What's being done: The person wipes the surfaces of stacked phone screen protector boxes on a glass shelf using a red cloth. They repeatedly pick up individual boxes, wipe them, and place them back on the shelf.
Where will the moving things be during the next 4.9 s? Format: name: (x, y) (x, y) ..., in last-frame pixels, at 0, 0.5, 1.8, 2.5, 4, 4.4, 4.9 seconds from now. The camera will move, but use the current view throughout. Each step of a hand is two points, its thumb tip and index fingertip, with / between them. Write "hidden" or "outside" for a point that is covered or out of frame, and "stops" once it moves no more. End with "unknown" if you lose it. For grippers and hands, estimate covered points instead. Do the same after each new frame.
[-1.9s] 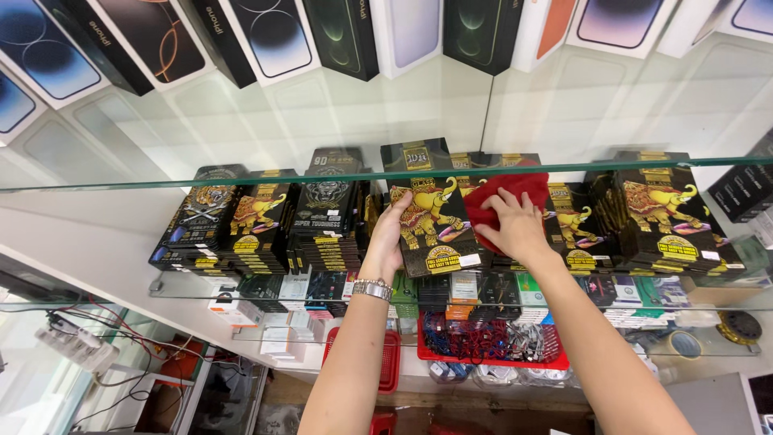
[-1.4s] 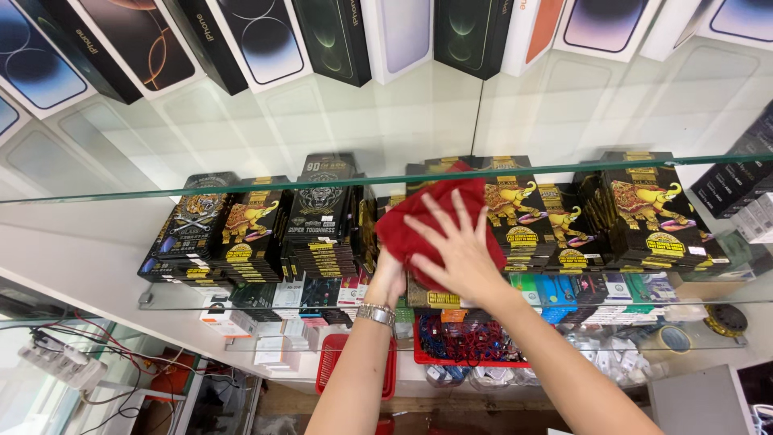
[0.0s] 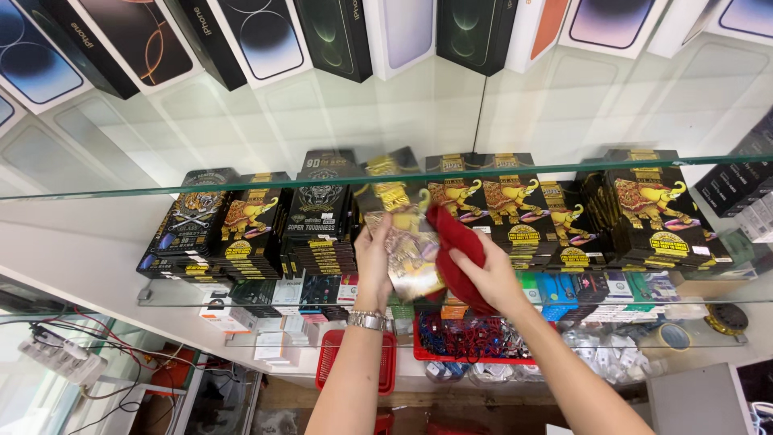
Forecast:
red cloth: (461, 256) (479, 233) (430, 219) (508, 210) stops
black and gold elephant screen protector box: (403, 230) (414, 238) (428, 277) (395, 249) (386, 232) (393, 226) (393, 226)
left hand: (389, 217)/(396, 214) (374, 218)/(398, 223) (389, 229)/(410, 230) (378, 237)/(356, 225) (399, 228)/(401, 213) (565, 213)/(557, 197) (637, 242)/(629, 230)
right hand: (451, 249)/(454, 228) (480, 220)/(485, 204) (413, 240)/(409, 204) (420, 278)/(414, 281) (420, 245)/(419, 244) (586, 205)/(604, 193) (656, 224)/(686, 236)

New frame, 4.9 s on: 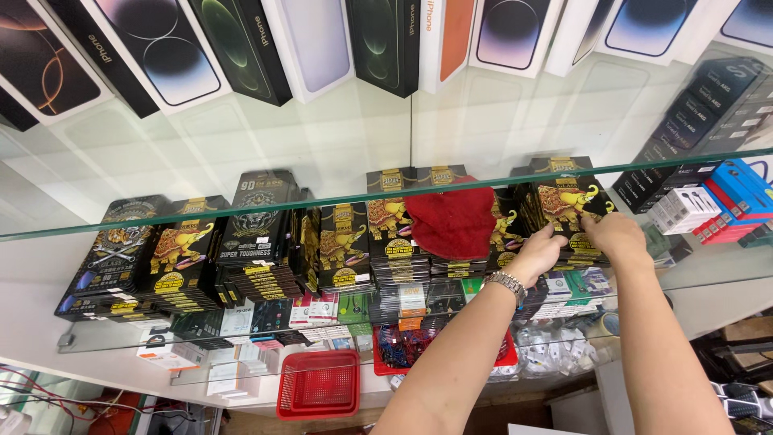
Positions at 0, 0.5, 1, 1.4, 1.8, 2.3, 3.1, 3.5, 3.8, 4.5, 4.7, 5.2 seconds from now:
red cloth: (452, 220) (452, 220) (447, 215) (357, 269) (340, 237) (361, 246) (327, 273) (379, 250) (397, 296) (416, 252) (395, 302) (427, 219)
black and gold elephant screen protector box: (570, 205) (546, 195) (363, 260) (336, 281) (357, 305) (321, 305) (315, 248) (327, 275) (325, 251) (357, 273) (339, 263) (325, 274)
left hand: (564, 238)/(559, 227) (503, 206)/(497, 196) (341, 245)/(360, 242) (293, 264)/(331, 257) (334, 270)/(355, 280) (320, 295)/(327, 296) (284, 245)/(311, 261) (315, 251)/(323, 246) (302, 239)/(316, 238) (342, 253)/(340, 253) (325, 243)/(315, 246) (307, 262)/(299, 258)
right hand: (584, 219)/(611, 228) (586, 207)/(577, 206) (435, 230)/(455, 192) (357, 296)/(361, 253) (343, 259)/(342, 219) (334, 254)/(343, 228) (318, 316)/(319, 278) (358, 255)/(356, 253) (365, 303)/(378, 285) (391, 253)/(373, 243) (383, 282)/(369, 283) (402, 235)/(417, 231)

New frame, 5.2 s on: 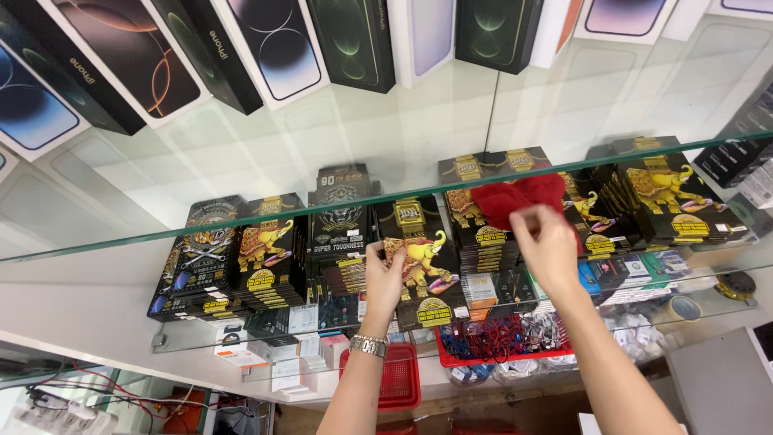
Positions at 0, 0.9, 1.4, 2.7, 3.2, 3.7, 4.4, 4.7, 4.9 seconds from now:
red cloth: (519, 201) (535, 206) (535, 206) (535, 206) (535, 206) (535, 206) (412, 251) (441, 184) (431, 194)
black and gold elephant screen protector box: (420, 261) (418, 250) (419, 233) (431, 229) (431, 229) (431, 229) hidden hidden hidden
black and gold elephant screen protector box: (667, 191) (667, 191) (667, 191) (675, 185) (694, 178) (507, 202) (416, 246) (437, 268) (426, 273)
left hand: (403, 249)/(389, 245) (420, 305)/(408, 283) (407, 288)/(408, 260) (642, 218)/(627, 207) (677, 208)/(658, 196) (482, 192)/(494, 190) (369, 228)/(415, 219) (423, 249)/(429, 246) (431, 261)/(433, 257)
right hand: (511, 217)/(522, 213) (446, 321)/(431, 280) (442, 271)/(428, 246) (684, 190)/(713, 189) (742, 191)/(739, 186) (564, 227)/(547, 214) (401, 286)/(391, 243) (444, 193)/(452, 163) (440, 182)/(450, 169)

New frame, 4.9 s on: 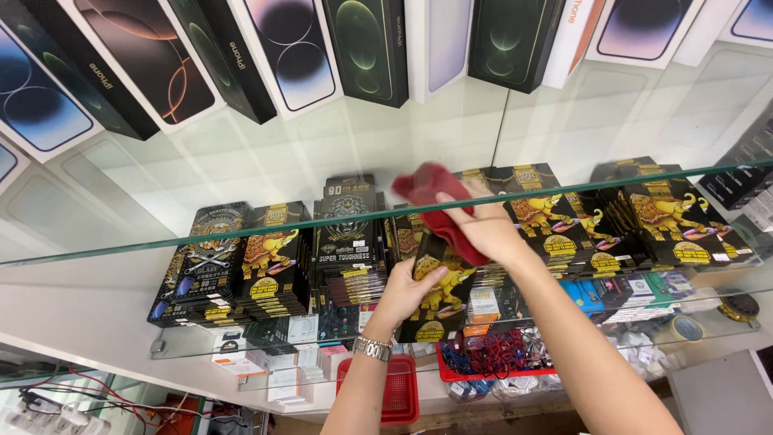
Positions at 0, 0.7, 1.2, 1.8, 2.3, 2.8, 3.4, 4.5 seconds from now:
red cloth: (442, 208) (484, 220) (471, 232) (463, 244) (452, 258) (457, 251) (471, 279) (538, 195)
black and gold elephant screen protector box: (437, 285) (435, 275) (443, 275) (429, 262) (432, 274) (425, 284) (432, 258) (427, 271)
left hand: (442, 273)/(443, 269) (420, 259)/(421, 248) (429, 254)/(429, 241) (386, 237)/(407, 242) (413, 243)/(445, 243) (386, 241)/(404, 237) (423, 237)/(394, 218) (378, 240)/(418, 240)
right hand: (454, 196)/(463, 184) (490, 203)/(476, 202) (462, 230)/(474, 218) (461, 266)/(469, 237) (444, 257)/(442, 243) (450, 245)/(447, 241) (456, 273)/(459, 252) (519, 230)/(542, 192)

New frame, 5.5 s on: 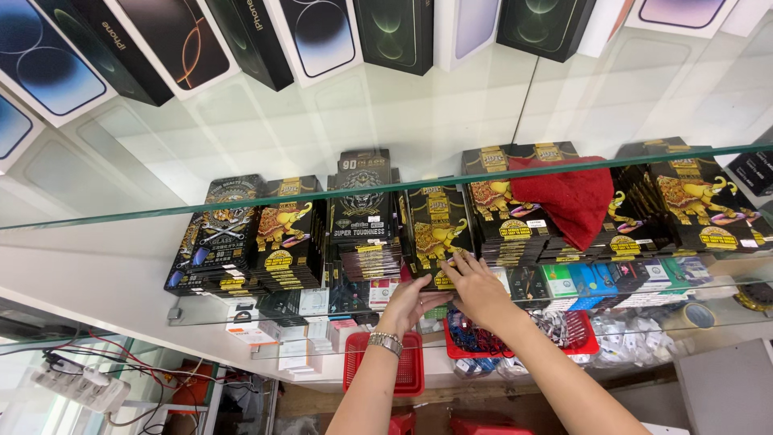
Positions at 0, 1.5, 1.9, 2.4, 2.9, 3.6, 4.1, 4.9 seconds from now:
red cloth: (565, 198) (732, 170) outside (758, 219) (651, 228) (509, 209) (499, 234) (509, 245)
black and gold elephant screen protector box: (441, 237) (438, 218) (438, 218) (438, 218) (438, 218) (438, 218) hidden hidden
black and gold elephant screen protector box: (698, 198) hidden (737, 204) (765, 230) (635, 281) (464, 296) (466, 277) (453, 241)
left hand: (429, 276)/(437, 279) (603, 204)/(611, 213) (671, 227)/(659, 231) (689, 246)/(689, 238) (575, 235)/(566, 215) (459, 256)/(457, 234) (444, 224)/(442, 210) (399, 200)/(404, 197)
right hand: (462, 299)/(447, 260) (746, 167)/outside outside (710, 231)/(728, 194) (635, 216)/(643, 211) (495, 222)/(497, 203) (487, 216)/(488, 204) (503, 226)/(493, 225)

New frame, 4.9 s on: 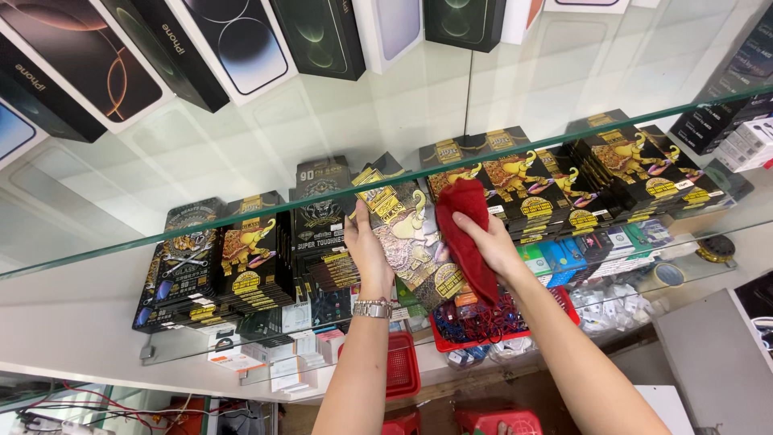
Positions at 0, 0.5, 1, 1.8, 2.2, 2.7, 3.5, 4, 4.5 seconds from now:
red cloth: (466, 234) (502, 246) (447, 236) (522, 173) (531, 188) stops
black and gold elephant screen protector box: (408, 239) (422, 224) (440, 258) (404, 252) (412, 250) (414, 240) (403, 220) (402, 220) (408, 214)
left hand: (357, 206)/(364, 202) (371, 209)/(384, 211) (386, 204)/(412, 201) (366, 213)/(350, 211) (379, 211)/(352, 205) (429, 277)/(419, 251) (405, 275)/(404, 253) (406, 267)/(401, 246) (417, 236)/(411, 217)
right hand: (461, 217)/(453, 217) (501, 240)/(504, 228) (421, 264)/(433, 226) (510, 178)/(536, 139) (446, 259)/(439, 244) (441, 270)/(451, 243) (422, 258)/(409, 228) (416, 259)/(406, 232) (467, 184)/(474, 159)

